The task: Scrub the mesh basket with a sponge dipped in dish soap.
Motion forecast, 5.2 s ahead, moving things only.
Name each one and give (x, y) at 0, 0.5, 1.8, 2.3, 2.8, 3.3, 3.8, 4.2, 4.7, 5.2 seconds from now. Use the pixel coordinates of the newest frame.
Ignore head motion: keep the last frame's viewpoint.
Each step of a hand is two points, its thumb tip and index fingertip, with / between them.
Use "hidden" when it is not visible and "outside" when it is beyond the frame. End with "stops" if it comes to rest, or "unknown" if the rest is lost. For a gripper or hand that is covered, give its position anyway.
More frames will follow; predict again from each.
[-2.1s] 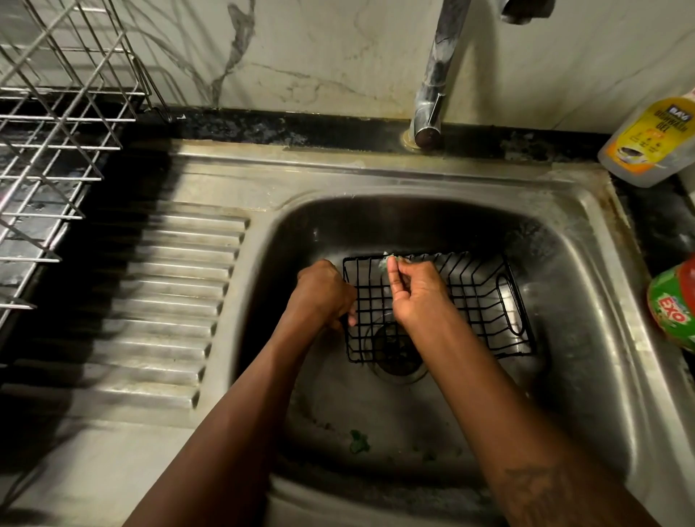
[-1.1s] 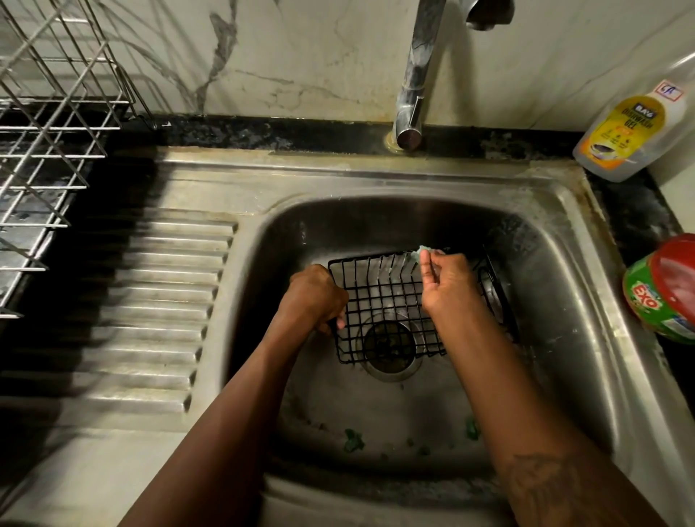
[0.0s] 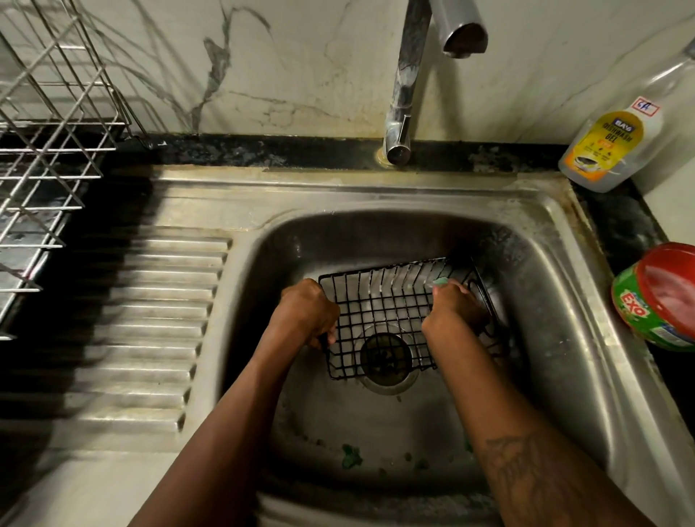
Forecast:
black wire mesh basket: (408, 316) (402, 317) (408, 313) (412, 315) (407, 314) (373, 341) (407, 352) (393, 358) (400, 353) (412, 349)
small green soapy sponge: (440, 283) (443, 263) (384, 269) (388, 267) (391, 264) (346, 284) (395, 255) (358, 266) (360, 271) (362, 277)
left hand: (330, 321)/(331, 325) (326, 312)/(324, 319) (326, 305)/(322, 305) (339, 316)/(338, 306) (341, 296)/(354, 261) (342, 289)/(334, 291) (365, 314)/(357, 311) (349, 303)/(351, 275) (345, 298)/(344, 287) (345, 301)/(340, 281)
right hand: (442, 283)/(442, 283) (448, 280)/(449, 275) (388, 276)/(383, 266) (324, 286)/(326, 284) (400, 273)/(389, 264) (358, 272)/(347, 268) (395, 263)/(393, 246) (370, 274)/(362, 263) (339, 268)/(339, 276) (381, 273)/(376, 267)

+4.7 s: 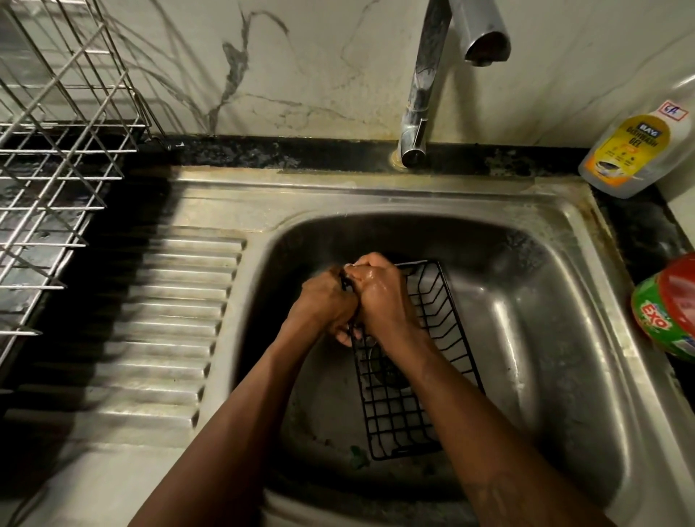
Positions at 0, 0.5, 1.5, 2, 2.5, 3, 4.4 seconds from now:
black wire mesh basket: (410, 358) (422, 354) (427, 352) (424, 351) (425, 348) stops
small green soapy sponge: (372, 274) (374, 280) (361, 274) (402, 268) (360, 270) (376, 280) hidden
left hand: (356, 301)/(355, 289) (356, 303)/(352, 283) (364, 303)/(354, 277) stops
right hand: (351, 271)/(351, 278) (393, 276)/(388, 270) (370, 276)/(367, 270) (396, 275)/(407, 266) (370, 280)/(368, 275) (385, 285)/(391, 278) (360, 293)/(362, 290)

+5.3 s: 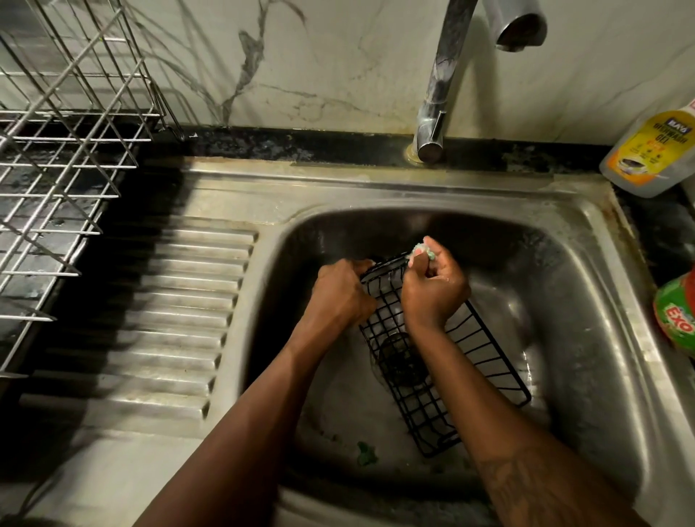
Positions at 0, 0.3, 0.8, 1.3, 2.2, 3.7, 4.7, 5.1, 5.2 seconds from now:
black wire mesh basket: (437, 350) (439, 349) (443, 306) (436, 312) (440, 317) (434, 316) stops
small green soapy sponge: (422, 252) (365, 265) (370, 259) (352, 259) (432, 263) (372, 268) (377, 283) (370, 270) (372, 276)
left hand: (366, 299)/(373, 263) (352, 280)/(353, 285) (364, 290)/(356, 301) (346, 284)/(346, 297) (350, 297)/(355, 310) (349, 295)/(347, 301) (353, 289)/(347, 297) unknown
right hand: (418, 258)/(426, 243) (379, 262)/(374, 261) (379, 261)/(369, 255) (348, 288)/(344, 280) (442, 276)/(433, 265) (380, 270)/(377, 272) (362, 288)/(360, 290) (362, 280)/(368, 271) (367, 284)/(373, 272)

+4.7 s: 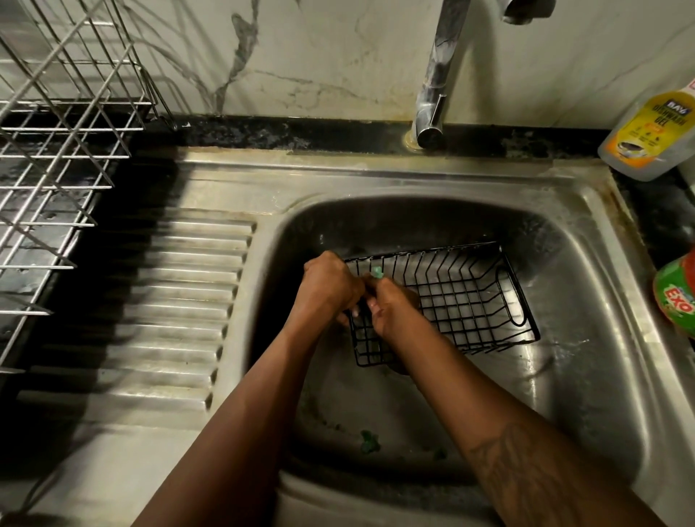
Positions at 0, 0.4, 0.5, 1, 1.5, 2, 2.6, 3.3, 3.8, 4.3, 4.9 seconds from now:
small green soapy sponge: (377, 273) (370, 260) (372, 265) (365, 264) (390, 258) (417, 256) (429, 271) (454, 261) (473, 250) (486, 248) (443, 267)
right hand: (362, 278)/(360, 280) (362, 270)/(368, 261) (368, 274)/(373, 262) (355, 274)/(355, 272) (380, 267)/(383, 264) (410, 266)/(410, 260) (430, 269)/(428, 268) (457, 265)/(460, 265) (475, 259)/(482, 249) (493, 257)/(499, 254) (357, 303)/(362, 305)

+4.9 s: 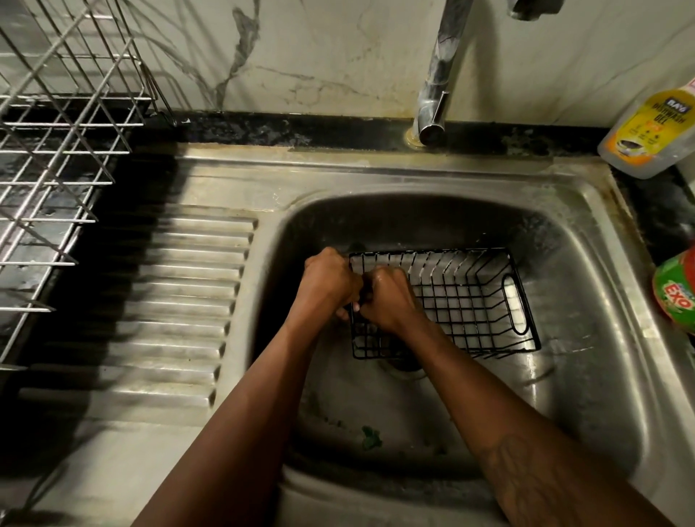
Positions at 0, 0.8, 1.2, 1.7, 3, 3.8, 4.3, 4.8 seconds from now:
black wire mesh basket: (441, 303) (426, 309) (405, 330) (420, 335) (425, 334) (431, 328) stops
small green soapy sponge: (443, 264) (388, 288) (387, 282) (414, 243) (411, 247) (374, 266) (383, 270) (407, 255)
left hand: (352, 281)/(353, 282) (378, 275)/(368, 275) (375, 281)/(368, 273) (371, 273)/(359, 283) (353, 283)/(348, 273) (368, 285)/(359, 279) (366, 268)/(347, 255) (357, 282)/(352, 257)
right hand: (357, 300)/(363, 302) (397, 288)/(390, 288) (395, 289)/(382, 283) (421, 247)/(414, 232) (420, 261)/(406, 247) (361, 272)/(362, 266) (379, 271)/(380, 266) (404, 257)/(410, 250)

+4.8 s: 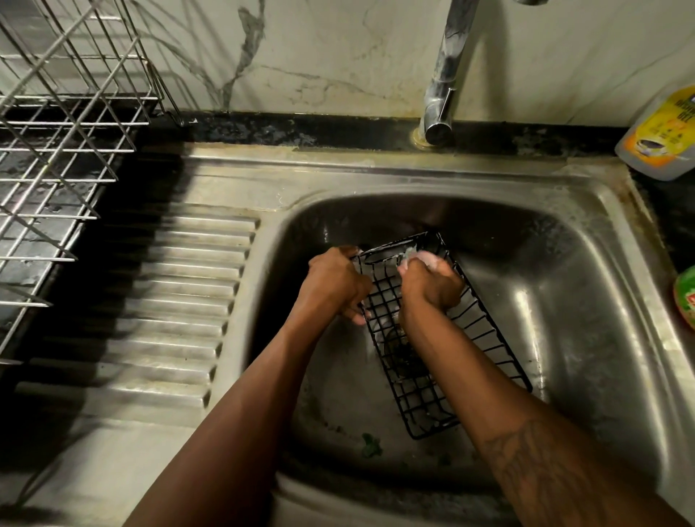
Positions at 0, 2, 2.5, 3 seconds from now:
black wire mesh basket: (440, 334) (438, 310) (437, 313) (435, 315)
small green soapy sponge: (414, 258) (371, 349) (385, 331) (393, 315)
left hand: (360, 284)/(357, 259) (350, 280)/(347, 283) (345, 283)/(343, 285) (344, 286)/(346, 290)
right hand: (410, 260)/(417, 253) (377, 346)/(367, 340) (393, 336)/(382, 337) (396, 320)/(389, 319)

